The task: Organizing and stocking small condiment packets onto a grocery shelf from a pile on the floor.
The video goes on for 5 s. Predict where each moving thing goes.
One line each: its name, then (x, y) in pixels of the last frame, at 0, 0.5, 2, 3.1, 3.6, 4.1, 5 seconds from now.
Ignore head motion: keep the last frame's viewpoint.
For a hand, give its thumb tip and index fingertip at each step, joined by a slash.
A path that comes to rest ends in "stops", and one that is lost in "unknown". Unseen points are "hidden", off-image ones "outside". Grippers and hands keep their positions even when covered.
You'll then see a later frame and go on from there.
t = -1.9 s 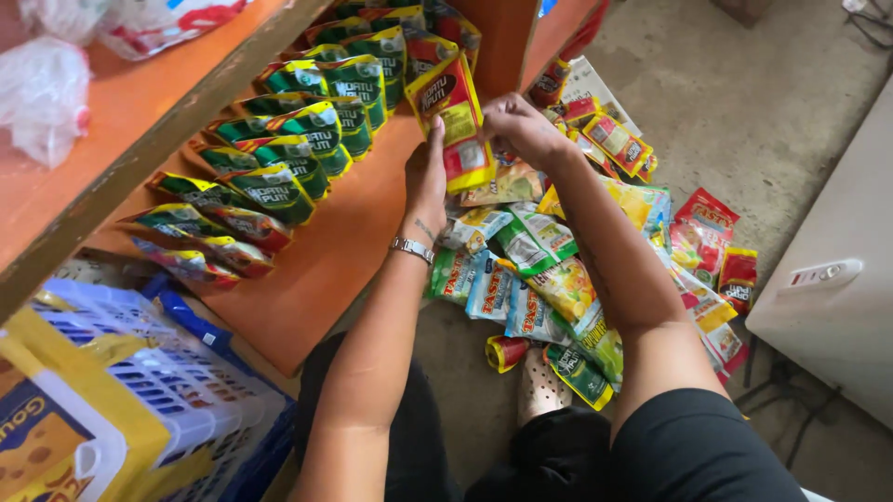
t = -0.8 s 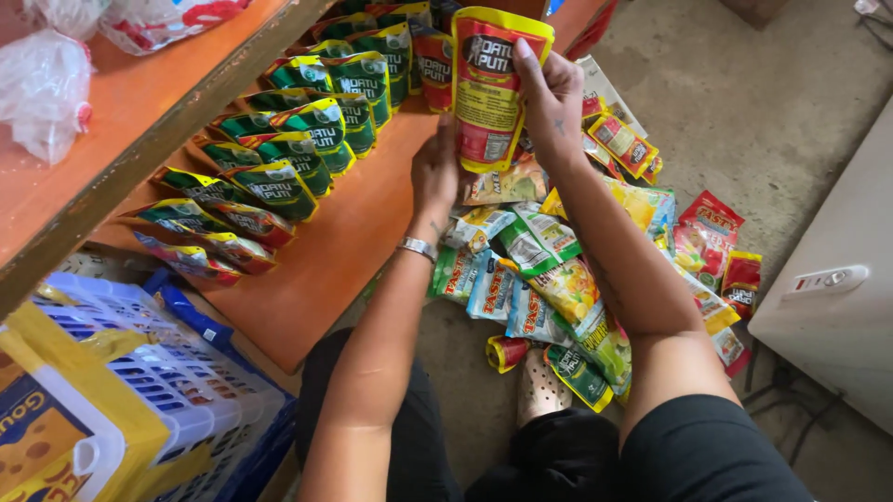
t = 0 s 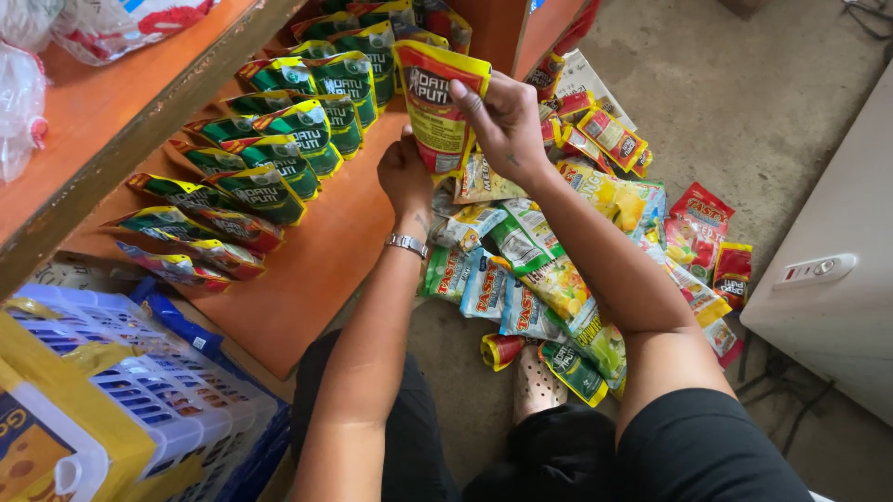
red Datu Puti pouch: (440, 109) (446, 113) (433, 130) (440, 169) (453, 171) (451, 138) (404, 108)
left hand: (404, 127)/(423, 157) (404, 122)/(427, 122) (397, 101)/(414, 101) (412, 116)/(425, 113) (418, 107)/(441, 99) (434, 112)/(427, 106) (371, 120)/(373, 116)
right hand: (455, 85)/(446, 80) (459, 80)/(452, 81) (461, 75)/(448, 94) (451, 148)/(427, 125) (453, 137)/(458, 135) (461, 93)/(459, 94) (430, 96)/(422, 109)

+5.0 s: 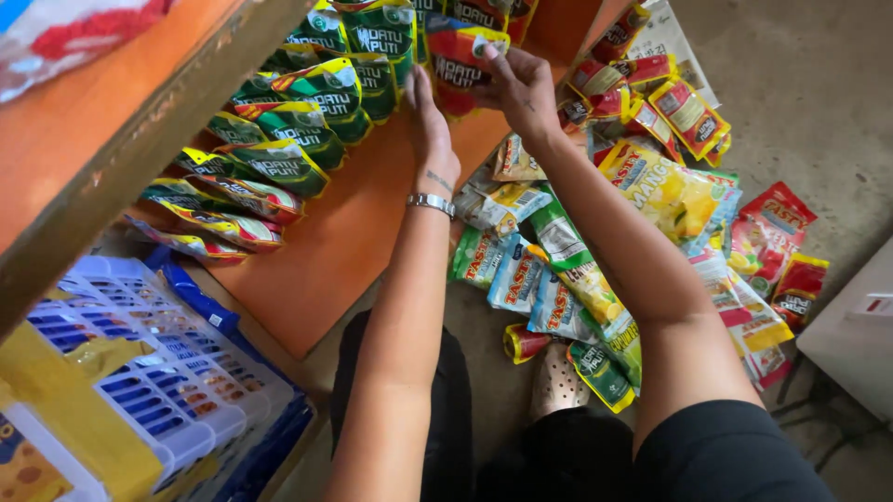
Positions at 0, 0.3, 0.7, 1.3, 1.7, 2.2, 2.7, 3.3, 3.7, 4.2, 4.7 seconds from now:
red Datu Puti pouch: (462, 67) (469, 48) (467, 33) (459, 53) stops
red Datu Puti pouch: hidden hidden hidden hidden hidden hidden (546, 146) (512, 174) (521, 196) (540, 177) (548, 167)
beige melon drink mix packet: (518, 160) (518, 160) (518, 160) (518, 160) (518, 160) (543, 136) (542, 151) (541, 168) (541, 180) stops
left hand: (416, 71)/(417, 62) (412, 76)/(437, 60) (416, 80)/(442, 61) (460, 97)/(460, 91) (546, 152)/(552, 148) (545, 155)/(549, 152) (529, 144)/(512, 141) (481, 114)/(504, 115) (494, 123)/(525, 118) (554, 175)/(550, 138) (485, 121)/(517, 111)
right hand: (492, 49)/(479, 63) (495, 39)/(480, 48) (486, 33)/(471, 33) (586, 65)/(591, 73) (579, 143)/(587, 98) (562, 168)/(569, 159) (548, 168)/(563, 161) (501, 170)/(530, 161) (525, 127)/(567, 127) (559, 71)/(590, 105) (572, 56)/(606, 98)

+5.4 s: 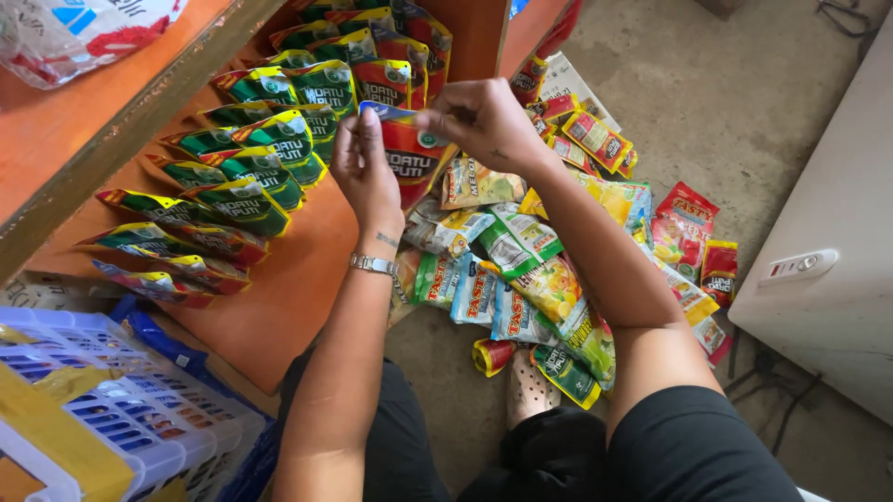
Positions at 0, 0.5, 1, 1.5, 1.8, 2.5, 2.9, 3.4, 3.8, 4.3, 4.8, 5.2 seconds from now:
red Datu Puti pouch: (407, 153) (391, 157) (386, 161) (367, 145) (372, 134) (363, 115) stops
red Datu Puti pouch: (527, 81) (527, 81) (527, 81) (527, 81) (527, 81) (527, 81) (520, 104) (521, 117) (497, 134) (422, 149) (373, 152) (367, 146)
left hand: (365, 116)/(378, 130) (346, 124)/(361, 123) (354, 143)/(363, 139) (370, 157)/(354, 146) (380, 158)/(366, 150) (464, 201)/(445, 150) (467, 212)/(442, 159) (468, 213)/(440, 156) (469, 172)/(435, 134) (392, 126)/(406, 136) (316, 115)/(342, 116) (305, 115)/(319, 96)
right hand: (416, 124)/(444, 129) (409, 134)/(418, 128) (415, 144)/(409, 143) (393, 132)/(388, 120) (393, 126)/(391, 102) (526, 104)/(531, 116) (523, 105)/(546, 84) (536, 104)/(539, 116) (520, 79)/(519, 93) (438, 64)/(433, 90) (391, 88)/(382, 102) (388, 89)/(378, 105)

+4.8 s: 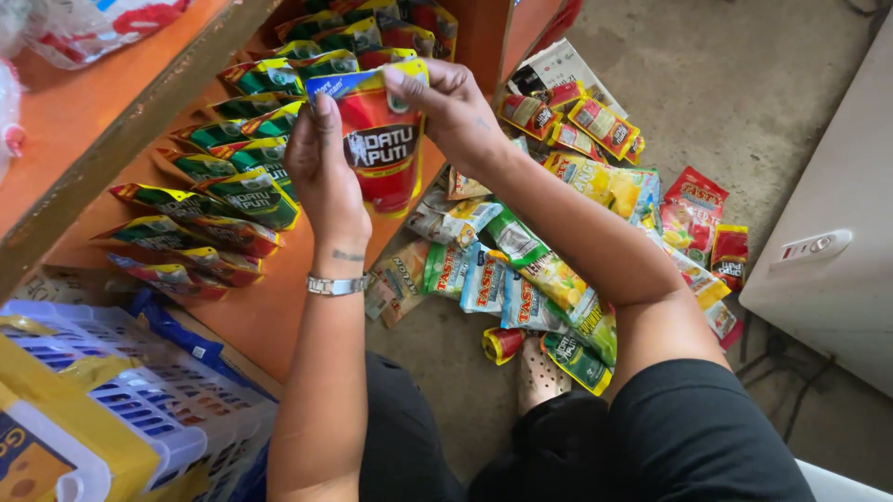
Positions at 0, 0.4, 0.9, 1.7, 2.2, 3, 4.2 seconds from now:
red Datu Puti pouch: (377, 139) (371, 134) (359, 146) (355, 147) (346, 139) (339, 117) (339, 117)
left hand: (321, 103)/(346, 105) (309, 105)/(323, 87) (314, 104)/(330, 93) (332, 137)/(323, 131) (317, 139)/(353, 143) (398, 130)/(397, 136) (480, 168)/(482, 172)
right hand: (394, 76)/(386, 91) (392, 77)/(382, 94) (386, 85)/(381, 95) (376, 115)/(370, 116) (362, 109)/(359, 109) (479, 93)/(474, 92) (563, 152)/(564, 150)

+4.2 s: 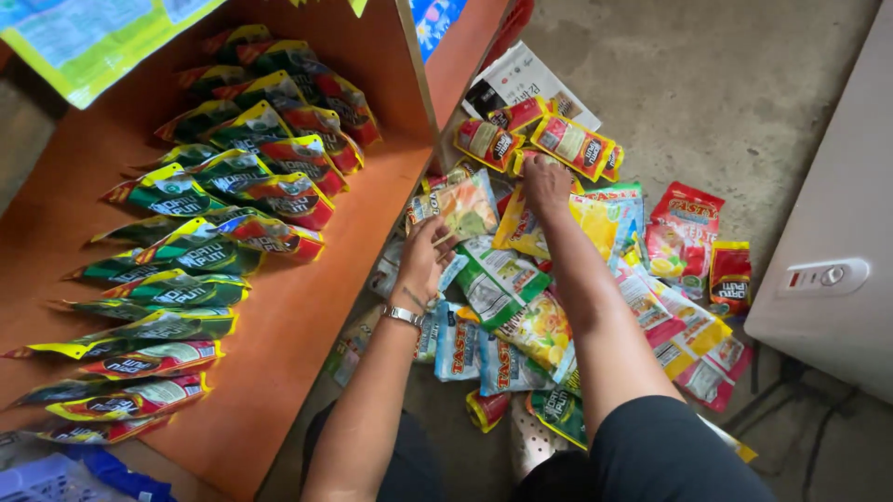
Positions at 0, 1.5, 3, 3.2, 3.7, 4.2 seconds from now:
red Datu Puti pouch: (539, 165) (270, 237) (248, 299) (255, 303) (314, 294) (288, 288)
left hand: (435, 220)/(438, 222) (232, 238)/(283, 199) (257, 235)/(268, 225) (283, 241)/(284, 221) (305, 238)/(301, 225) (259, 234)/(268, 231)
right hand: (531, 171)/(532, 168) (346, 206)/(345, 205) (352, 204)/(350, 208) (320, 251)/(309, 230) (320, 250)/(317, 242) (305, 263)/(316, 253)

